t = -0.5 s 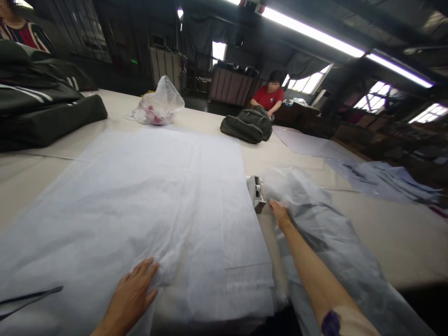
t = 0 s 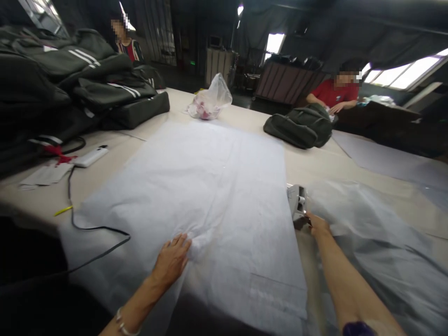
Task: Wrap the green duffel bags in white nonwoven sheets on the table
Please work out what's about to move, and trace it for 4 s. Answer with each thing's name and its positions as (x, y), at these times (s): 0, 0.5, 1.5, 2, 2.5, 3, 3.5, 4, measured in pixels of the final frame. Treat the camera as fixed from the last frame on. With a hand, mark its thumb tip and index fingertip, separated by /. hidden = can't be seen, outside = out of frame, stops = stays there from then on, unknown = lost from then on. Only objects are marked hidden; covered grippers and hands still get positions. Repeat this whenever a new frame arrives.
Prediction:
white nonwoven sheet: (175, 205) (176, 200) (169, 203) (166, 203) (171, 200) (177, 204) (183, 184) (180, 184)
left hand: (182, 257)/(192, 242) (176, 255)/(188, 244) (179, 263)/(188, 245) (177, 263)/(187, 246) (176, 266)/(186, 247) (170, 218)/(171, 202) (189, 193)/(188, 180) (185, 226)/(193, 205)
right hand: (306, 207)/(307, 212) (305, 208)/(308, 210) (283, 229)/(286, 231) (187, 238)/(193, 241) (197, 236)/(207, 235) (197, 204)/(205, 192) (205, 183)/(211, 174) (194, 214)/(198, 197)

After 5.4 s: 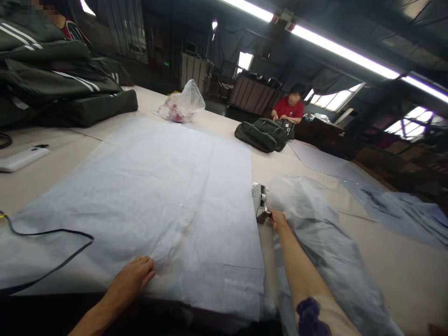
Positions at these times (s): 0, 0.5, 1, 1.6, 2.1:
white nonwoven sheet: (133, 201) (137, 202) (140, 203) (144, 202) (146, 205)
left hand: (151, 271)/(150, 277) (148, 277)/(150, 278) (146, 289)/(150, 278) (148, 288)/(151, 276) (146, 292)/(150, 279)
right hand: (269, 204)/(268, 206) (268, 206)/(266, 210) (258, 221)/(258, 225) (157, 279)/(160, 285) (161, 269)/(172, 267)

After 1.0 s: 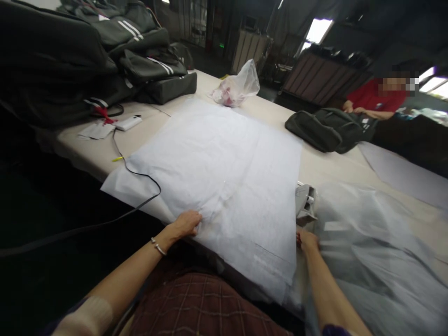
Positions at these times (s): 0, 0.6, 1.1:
right hand: (300, 218)/(298, 222) (202, 227)/(204, 232) (206, 222)/(213, 224)

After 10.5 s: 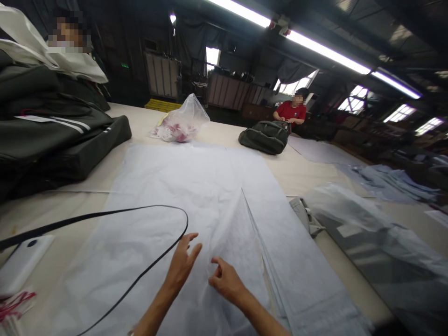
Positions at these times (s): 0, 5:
white nonwoven sheet: (178, 238) (193, 216)
left hand: (195, 244)/(194, 237) (140, 176)/(139, 177)

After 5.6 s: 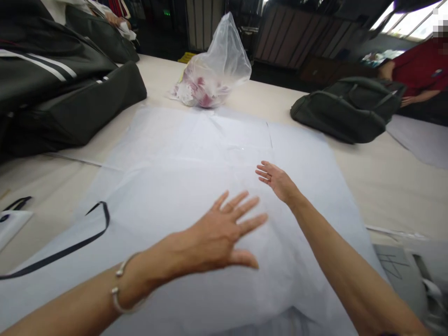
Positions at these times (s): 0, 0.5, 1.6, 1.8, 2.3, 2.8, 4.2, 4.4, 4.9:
white nonwoven sheet: (196, 224) (202, 230) (166, 228) (134, 219) (112, 171) (115, 169) (144, 155) stops
white nonwoven sheet: hidden hidden hidden hidden (210, 199) (210, 195) (188, 277) (190, 288) (188, 306)
left hand: (248, 255)/(256, 211) (224, 294)/(241, 261) (229, 271)/(225, 269) (207, 239)/(214, 232) (163, 152)/(161, 153) (161, 141)/(158, 142) (212, 311)/(220, 278) (209, 321)/(217, 288) outside
right hand: (267, 165)/(261, 164) (248, 266)/(244, 240) (255, 221)/(264, 213) (216, 173)/(220, 173) (231, 173)/(242, 169) (218, 175)/(222, 179) outside outside outside

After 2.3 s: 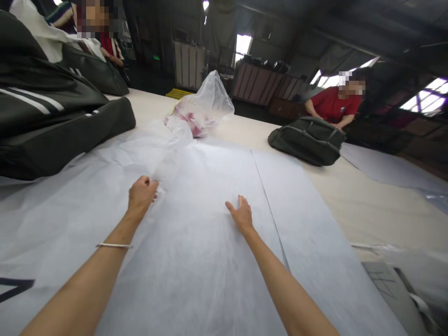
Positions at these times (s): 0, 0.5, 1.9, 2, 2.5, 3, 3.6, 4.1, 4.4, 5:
white nonwoven sheet: (91, 210) (93, 206) (131, 186) stops
white nonwoven sheet: (206, 233) (206, 227) outside outside outside outside outside outside outside outside
left hand: (157, 184)/(155, 185) (155, 172)/(152, 174) outside outside outside outside outside outside outside outside
right hand: (227, 202)/(237, 196) (214, 205)/(219, 209) outside outside outside unknown

